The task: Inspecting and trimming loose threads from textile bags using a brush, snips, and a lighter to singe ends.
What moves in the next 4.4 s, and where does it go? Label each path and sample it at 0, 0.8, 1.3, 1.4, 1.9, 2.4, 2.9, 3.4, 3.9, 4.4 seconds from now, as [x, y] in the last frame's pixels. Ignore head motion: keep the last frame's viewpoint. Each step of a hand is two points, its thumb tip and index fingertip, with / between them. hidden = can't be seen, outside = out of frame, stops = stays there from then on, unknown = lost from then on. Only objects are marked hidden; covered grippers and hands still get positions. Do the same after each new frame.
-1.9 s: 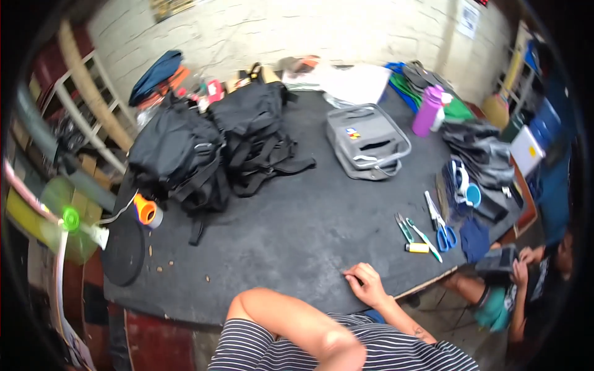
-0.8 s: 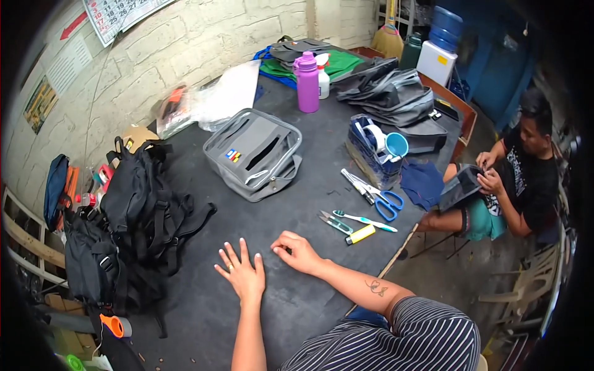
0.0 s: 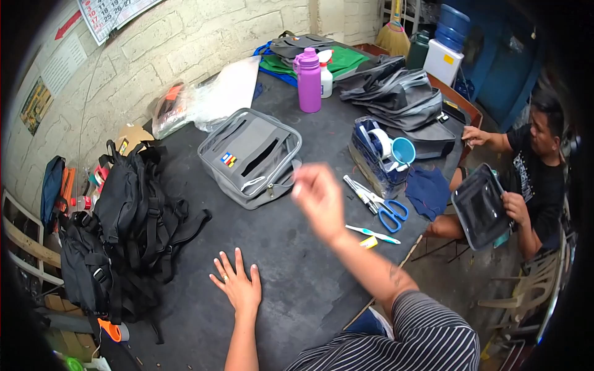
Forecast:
grey fabric bag with clear panel and dark pocket: [376, 76] [368, 69] [325, 69] [274, 180] [235, 300] [245, 300] [262, 285] [264, 283] [265, 285] [228, 314]
green and white toothbrush: [373, 234] [373, 234] [373, 234] [373, 234] [373, 234] [373, 234] [361, 217] [240, 324] [235, 329] [374, 221]
left hand: [253, 269]/[235, 252] [258, 270]/[239, 252] [233, 271]/[215, 260] [208, 287]/[202, 276] [189, 330]/[189, 322] [205, 317]/[196, 306] [230, 313]/[218, 296] [231, 313]/[219, 294] [227, 314]/[215, 294] [211, 308]/[203, 297]
right hand: [295, 186]/[297, 175] [385, 70]/[385, 68] [400, 147]/[401, 144] [346, 260]/[346, 262] [306, 329]/[299, 327] [379, 237]/[378, 232] [378, 232]/[373, 216] [277, 334]/[259, 321] [274, 322]/[260, 313] [377, 229]/[375, 216]

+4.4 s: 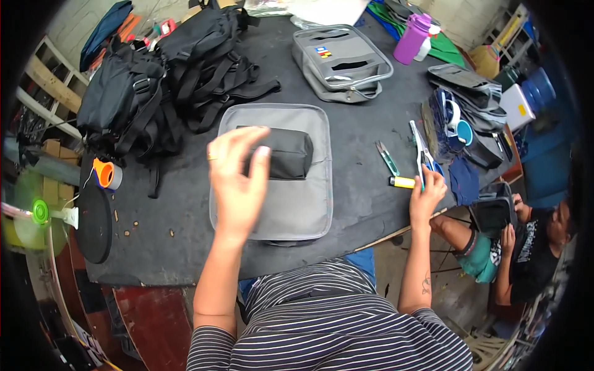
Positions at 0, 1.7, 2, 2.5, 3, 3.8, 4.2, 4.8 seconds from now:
grey fabric bag with clear panel and dark pocket: [275, 173] [275, 173] [275, 173] [262, 177] stops
green thread snips: [387, 159] [321, 172] [320, 172] [345, 181] [341, 174] [338, 166] [342, 161] [336, 172]
left hand: [263, 152]/[264, 135] [295, 181]/[296, 182] [294, 181]/[295, 182] [319, 141]/[317, 137] [312, 157]/[312, 157] [311, 156]/[311, 157] [306, 151]/[306, 150] [313, 179]/[309, 175]
right hand: [418, 178]/[422, 166] [331, 176]/[326, 166] [328, 176]/[325, 166] [320, 192]/[327, 172] [331, 184]/[338, 167] [345, 170]/[347, 161] [345, 168]/[349, 157] [321, 185]/[325, 165]

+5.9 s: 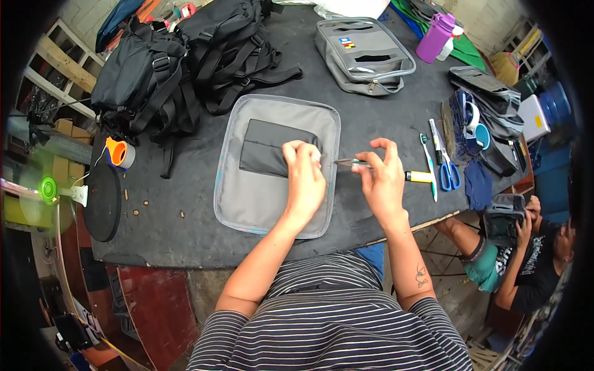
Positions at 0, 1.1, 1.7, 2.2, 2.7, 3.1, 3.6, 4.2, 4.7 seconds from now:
grey fabric bag with clear panel and dark pocket: [278, 165] [278, 165] [278, 165] [278, 165] [278, 165] [278, 165] [278, 165] [288, 134] [298, 161]
green thread snips: [354, 163] [348, 167] [358, 170] [358, 185] [348, 184] [348, 183] [408, 169] [373, 164] [380, 170]
left hand: [312, 158]/[315, 153] [325, 166]/[324, 165] [314, 161]/[316, 159] [327, 181]/[327, 178] [318, 183]/[323, 180] [317, 183]/[321, 179] [138, 258]/[131, 253] [224, 176]/[219, 156] [263, 180]/[252, 159]
right hand: [359, 167]/[363, 159] [356, 173]/[358, 162] [362, 174]/[365, 166] [362, 189]/[366, 181] [353, 188]/[357, 181] [357, 186]/[359, 177] [404, 173]/[401, 181] [351, 174]/[351, 159] [367, 171]/[365, 172]

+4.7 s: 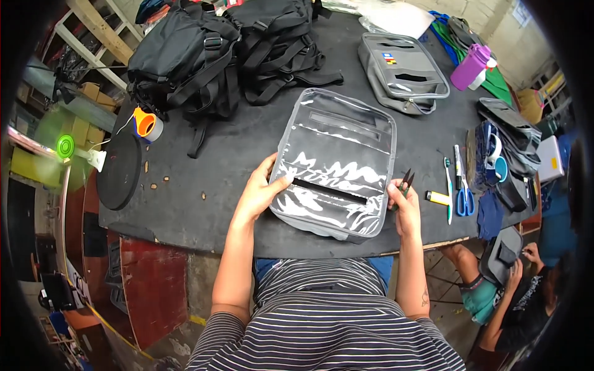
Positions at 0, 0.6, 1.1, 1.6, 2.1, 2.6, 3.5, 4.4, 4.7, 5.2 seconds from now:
grey fabric bag with clear panel and dark pocket: [334, 163] [343, 163] [343, 163] [343, 163] [343, 163] [343, 163] [343, 163] [376, 144] [372, 136] [370, 134]
green thread snips: [404, 186] [407, 192] [409, 191] [395, 169] [395, 184] [401, 179] [396, 178] [403, 185] [404, 174] [361, 175]
left hand: [293, 177]/[284, 155] [336, 183]/[343, 170] [382, 168]/[375, 164] [372, 162]/[369, 163] [370, 166]/[367, 165] [371, 159]/[368, 158] [370, 151]/[368, 151] [300, 186]/[324, 175] [310, 165]/[310, 142] [334, 164]/[332, 140]
right hand: [392, 185]/[389, 185] [401, 189]/[393, 179] [401, 192]/[411, 174] [397, 176]/[398, 168] [394, 190]/[399, 181] [401, 189]/[406, 178] [396, 185]/[401, 176] [395, 186]/[404, 171] [394, 176]/[406, 159] [359, 184]/[363, 171]

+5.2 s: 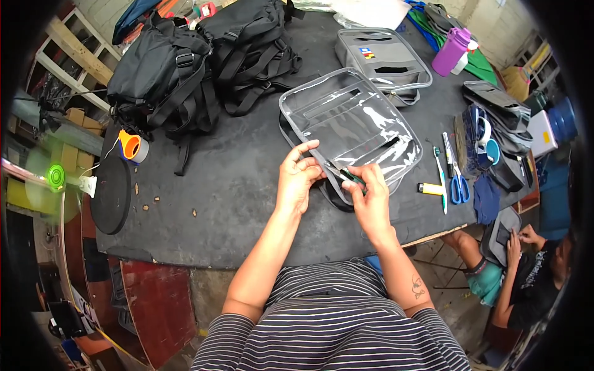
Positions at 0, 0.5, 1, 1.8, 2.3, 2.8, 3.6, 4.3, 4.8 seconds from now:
grey fabric bag with clear panel and dark pocket: [351, 134] [341, 133] [347, 132] [344, 131] [326, 126] [339, 96] [353, 86] stops
green thread snips: [348, 176] [422, 158] [353, 175] [351, 174] [405, 176] [408, 178] [415, 184] stops
yellow lighter: [431, 188] [431, 188] [431, 188] [431, 188] [431, 188] [411, 160] [358, 159] stops
left hand: [320, 167]/[315, 143] [311, 157]/[301, 128] [332, 169]/[325, 143] [332, 168]/[324, 144] [318, 147]/[296, 130] [342, 139]/[347, 105] [355, 149]/[349, 110] [350, 149]/[347, 110] [348, 151]/[346, 110]
right hand: [347, 184]/[350, 171] [411, 169]/[417, 157] [358, 183]/[360, 173] [359, 180]/[361, 176] [411, 183]/[418, 173] [410, 161]/[408, 152] [343, 156]/[358, 145] [341, 156]/[355, 148] [340, 157]/[355, 149]

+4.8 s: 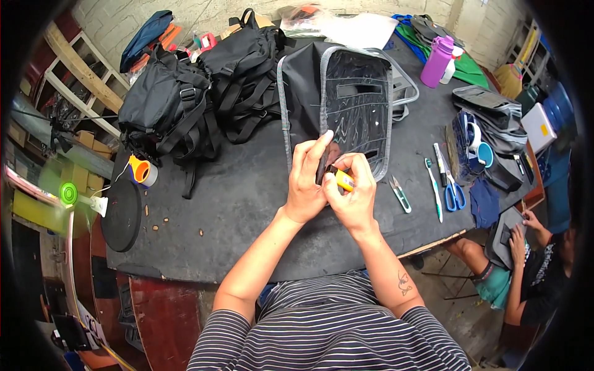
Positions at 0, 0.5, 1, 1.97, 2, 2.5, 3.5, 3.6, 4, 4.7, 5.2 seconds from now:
grey fabric bag with clear panel and dark pocket: [335, 111] [340, 112] [336, 112] [338, 113] [338, 113] [329, 117] [346, 129] [343, 132] [345, 130] [349, 133] [349, 133]
green thread snips: [401, 195] [401, 195] [401, 195] [401, 195] [401, 195] [401, 195] [401, 195] [401, 195] [401, 195] [425, 155] [342, 160]
yellow lighter: [343, 179] [345, 180] [345, 185] [348, 181] [348, 181] [348, 188] [391, 181] [385, 185] [402, 188] [425, 192] [425, 192]
left hand: [335, 169]/[328, 133] [337, 171]/[331, 135] [339, 174]/[329, 135] [338, 174]/[331, 135] [338, 173]/[332, 135] [324, 158]/[317, 128] [331, 160]/[310, 123] [315, 142]/[308, 123] [326, 164]/[312, 121] [310, 153]/[311, 154] [309, 155]/[311, 156]
right hand: [328, 176]/[341, 168] [332, 177]/[343, 169] [330, 184]/[342, 173] [334, 180]/[344, 169] [334, 180]/[344, 169] [320, 204]/[347, 169] [372, 192]/[376, 166] [367, 196]/[374, 169] [411, 181]/[405, 167] [428, 163]/[430, 152] [364, 167]/[362, 149]

